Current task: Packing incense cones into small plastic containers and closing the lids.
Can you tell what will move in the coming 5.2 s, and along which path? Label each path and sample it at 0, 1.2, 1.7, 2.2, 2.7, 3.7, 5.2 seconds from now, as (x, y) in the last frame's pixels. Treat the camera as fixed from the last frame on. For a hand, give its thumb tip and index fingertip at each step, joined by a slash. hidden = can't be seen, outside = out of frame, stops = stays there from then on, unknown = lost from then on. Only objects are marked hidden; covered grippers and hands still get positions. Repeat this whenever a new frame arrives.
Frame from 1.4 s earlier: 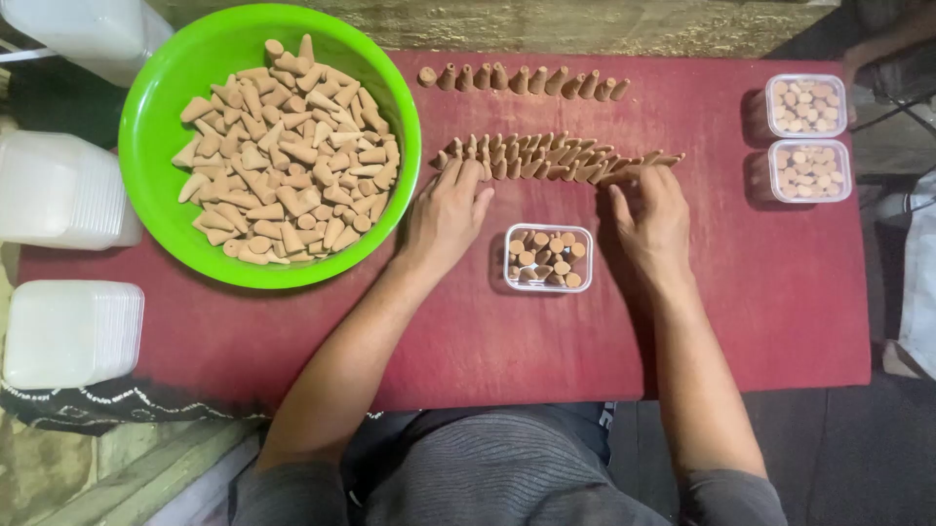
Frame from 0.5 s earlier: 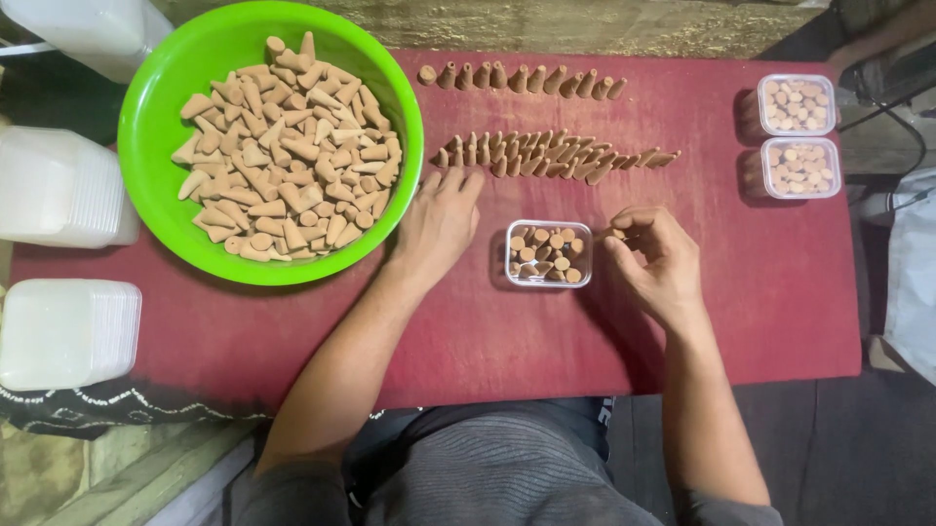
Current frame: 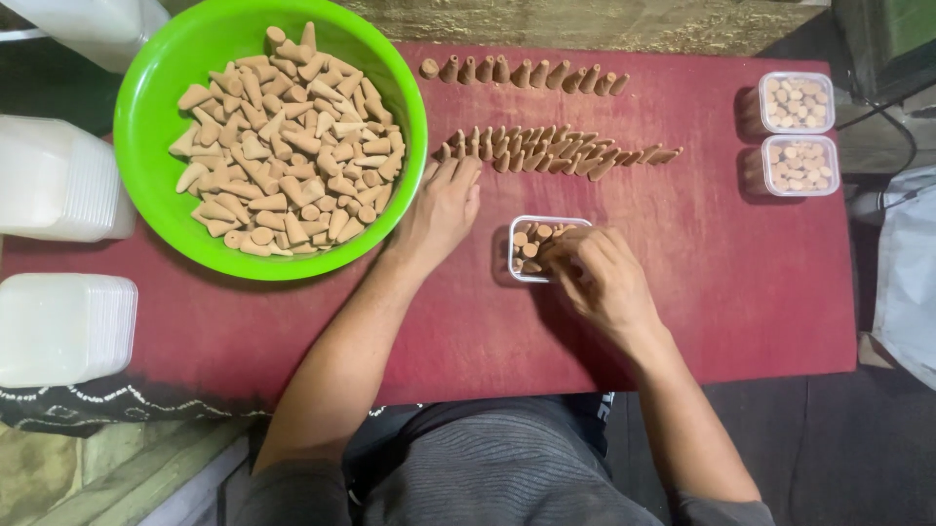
tan incense cone: (601, 169) (601, 169) (601, 169) (601, 169) (601, 169) (601, 169) (613, 187)
left hand: (477, 189)/(476, 172) (528, 246)/(532, 226) (538, 272)/(545, 258) (538, 283)/(533, 274) (498, 237)/(479, 249) (545, 277)/(541, 255) (474, 228)/(492, 224)
right hand: (548, 262)/(551, 253) (599, 257)/(571, 257) (601, 263)/(583, 260) (601, 268)/(581, 259) (633, 243)/(621, 227) (602, 263)/(586, 256) (612, 208)/(624, 207)

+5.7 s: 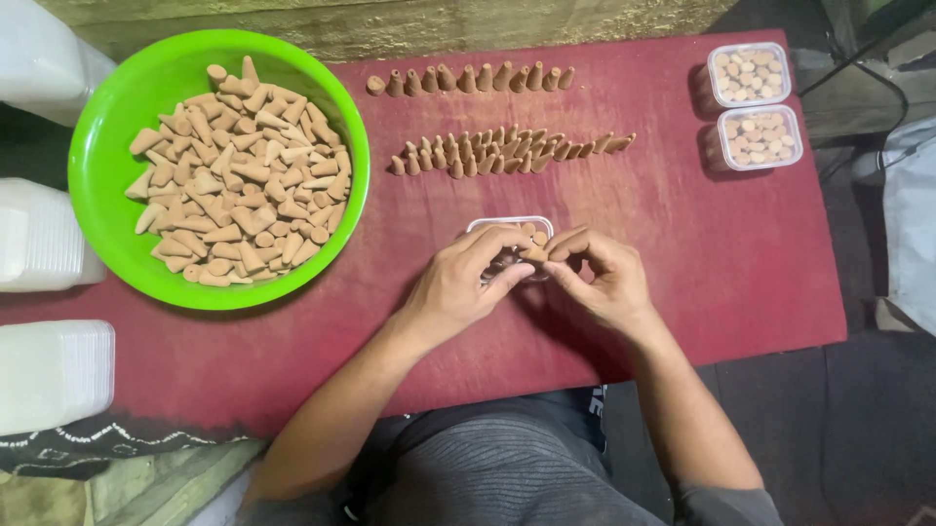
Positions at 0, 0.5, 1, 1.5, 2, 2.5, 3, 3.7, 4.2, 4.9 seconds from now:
tan incense cone: hidden hidden hidden hidden hidden (540, 160) (540, 160) (537, 161) (551, 171) (521, 269)
left hand: (534, 267)/(534, 239) (527, 268)/(523, 259) (516, 257)/(513, 248) (518, 283)/(519, 255) (514, 291)/(515, 250) (485, 295)/(494, 239) (486, 293)/(492, 227) (411, 219)/(429, 228) (438, 232)/(447, 238) (440, 233)/(448, 239)
right hand: (544, 266)/(550, 258) (559, 251)/(559, 250) (576, 241)/(575, 240) (636, 174)/(645, 151) (645, 153)/(658, 145) (534, 269)/(536, 241) (518, 282)/(524, 273) (551, 172)/(550, 155) (551, 193)/(549, 177) (524, 280)/(524, 272)

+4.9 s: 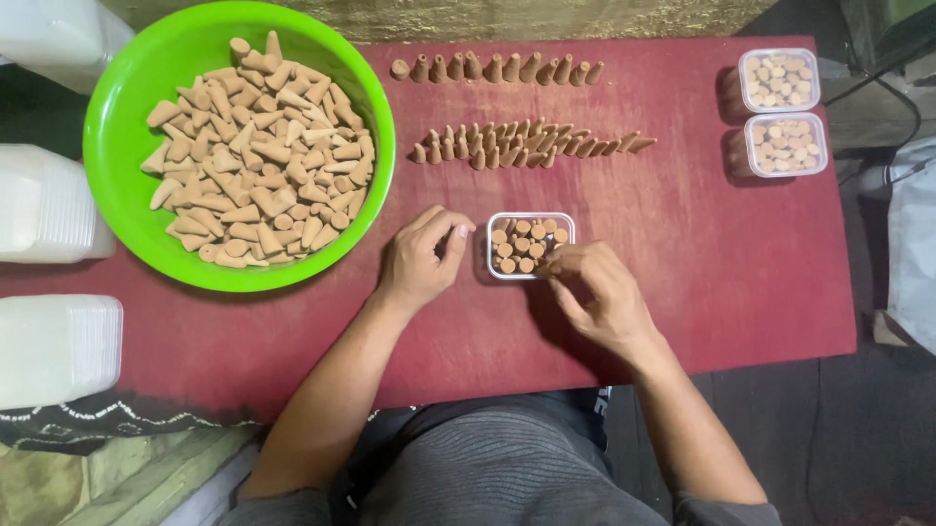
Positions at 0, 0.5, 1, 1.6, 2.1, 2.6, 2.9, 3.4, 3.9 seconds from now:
tan incense cone: (418, 152) (418, 152) (418, 152) (418, 152) (418, 152) (418, 152) (418, 155) (479, 226) (505, 230)
left hand: (463, 227)/(470, 233) (464, 226)/(471, 230) (484, 252)/(490, 219) (501, 284)/(499, 231) (506, 289)/(508, 233) (425, 190)/(401, 131) (421, 164)/(422, 148) (481, 237)/(489, 227) (502, 238)/(519, 207)
right hand: (546, 278)/(546, 270) (559, 286)/(550, 276) (597, 234)/(588, 225) (532, 231)/(507, 233) (541, 231)/(516, 231) (543, 232)/(519, 233) stops

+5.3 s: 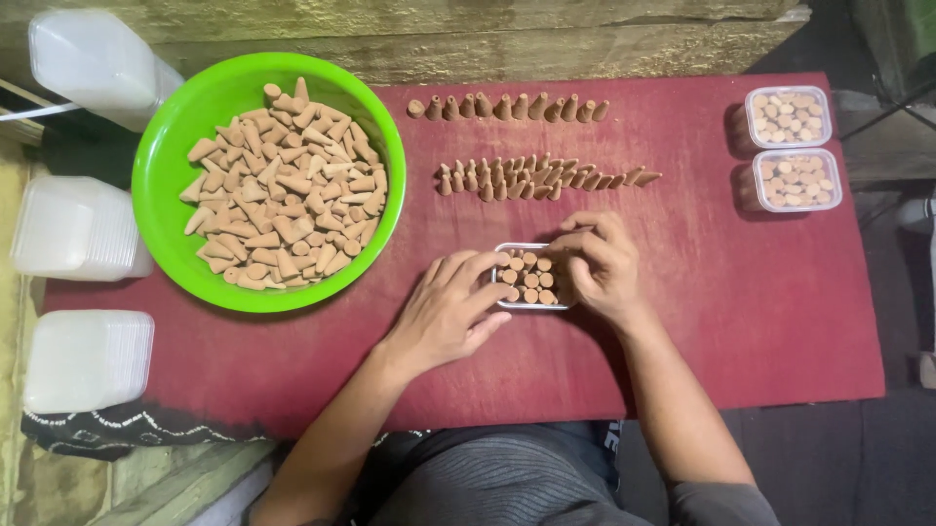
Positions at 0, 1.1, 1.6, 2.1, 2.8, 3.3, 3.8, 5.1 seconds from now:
tan incense cone: hidden (618, 233) (607, 264) (563, 259) (538, 252) (518, 258) hidden hidden
left hand: (506, 316)/(507, 293) (491, 323)/(503, 276) (505, 319)/(517, 269) (502, 303)/(512, 277) (501, 310)/(505, 251) (495, 309)/(500, 252) (494, 308)/(502, 260) (491, 310)/(507, 264)
right hand: (575, 250)/(554, 245) (624, 239)/(638, 228) (610, 265)/(604, 238) (554, 276)/(568, 233) (533, 260)/(541, 247) (513, 263)/(513, 256) (534, 264)/(517, 265) (593, 161)/(585, 160)

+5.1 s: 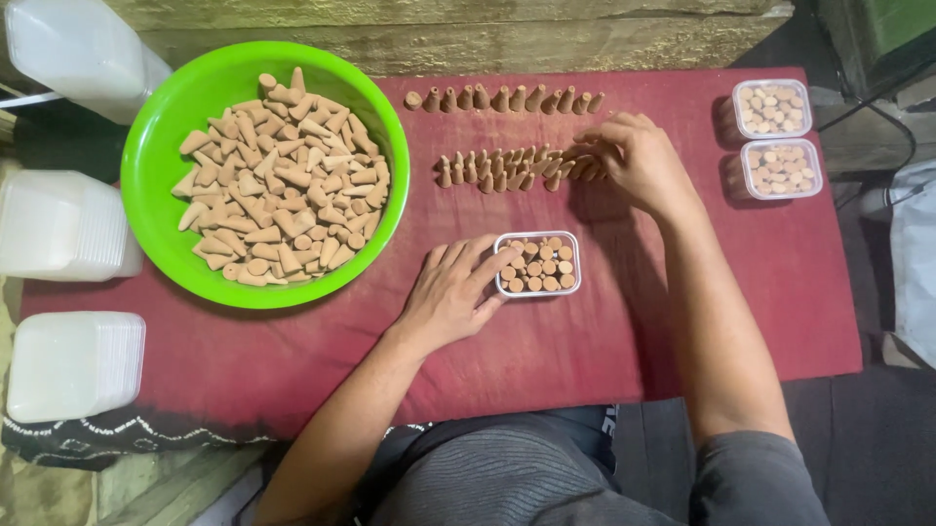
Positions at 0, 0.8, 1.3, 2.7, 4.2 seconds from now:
tan incense cone: (526, 181) (526, 181) (517, 182) (552, 253) (534, 250)
left hand: (501, 298)/(517, 252) (502, 304)/(510, 239) (501, 302)/(506, 230) (508, 308)/(518, 242) (517, 296)/(530, 259)
right hand: (597, 150)/(590, 148) (538, 188)/(535, 171) (532, 189)/(520, 170) (559, 251)/(556, 240) (534, 248)/(536, 244)

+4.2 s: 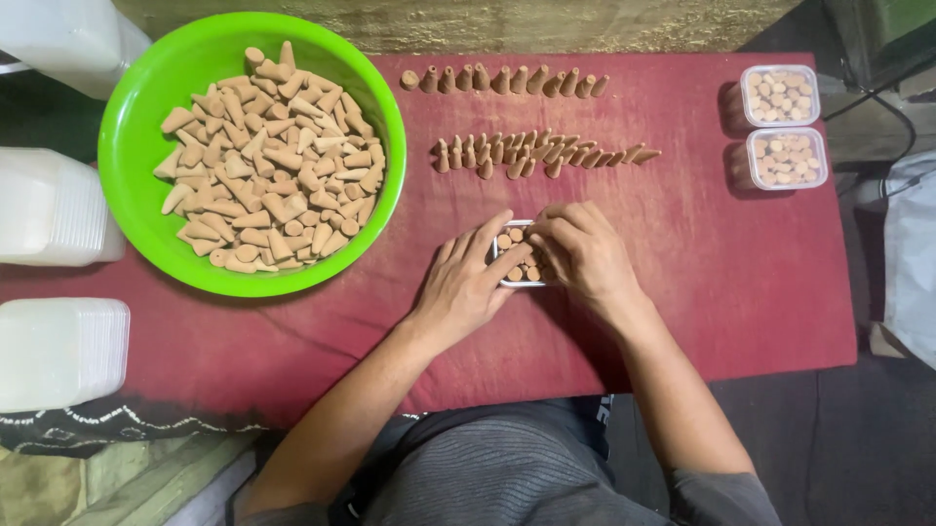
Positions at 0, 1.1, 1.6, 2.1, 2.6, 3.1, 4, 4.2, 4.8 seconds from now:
tan incense cone: (443, 162) (443, 162) (443, 162) (443, 162) (443, 162) (443, 162) (488, 190) (547, 216) (553, 238)
left hand: (514, 286)/(529, 248) (507, 284)/(524, 258) (514, 290)/(530, 254) (508, 284)/(530, 262) (506, 281)/(531, 247) (485, 254)/(499, 230) (496, 207)/(489, 206) (542, 231)/(534, 224) (514, 276)/(530, 242)
right hand: (533, 237)/(534, 232) (561, 273)/(549, 259) (566, 271)/(551, 251) (560, 275)/(540, 256) (558, 272)/(543, 258) (583, 253)/(572, 235) (617, 222)/(605, 216) (593, 237)/(595, 197) (566, 237)/(566, 218)

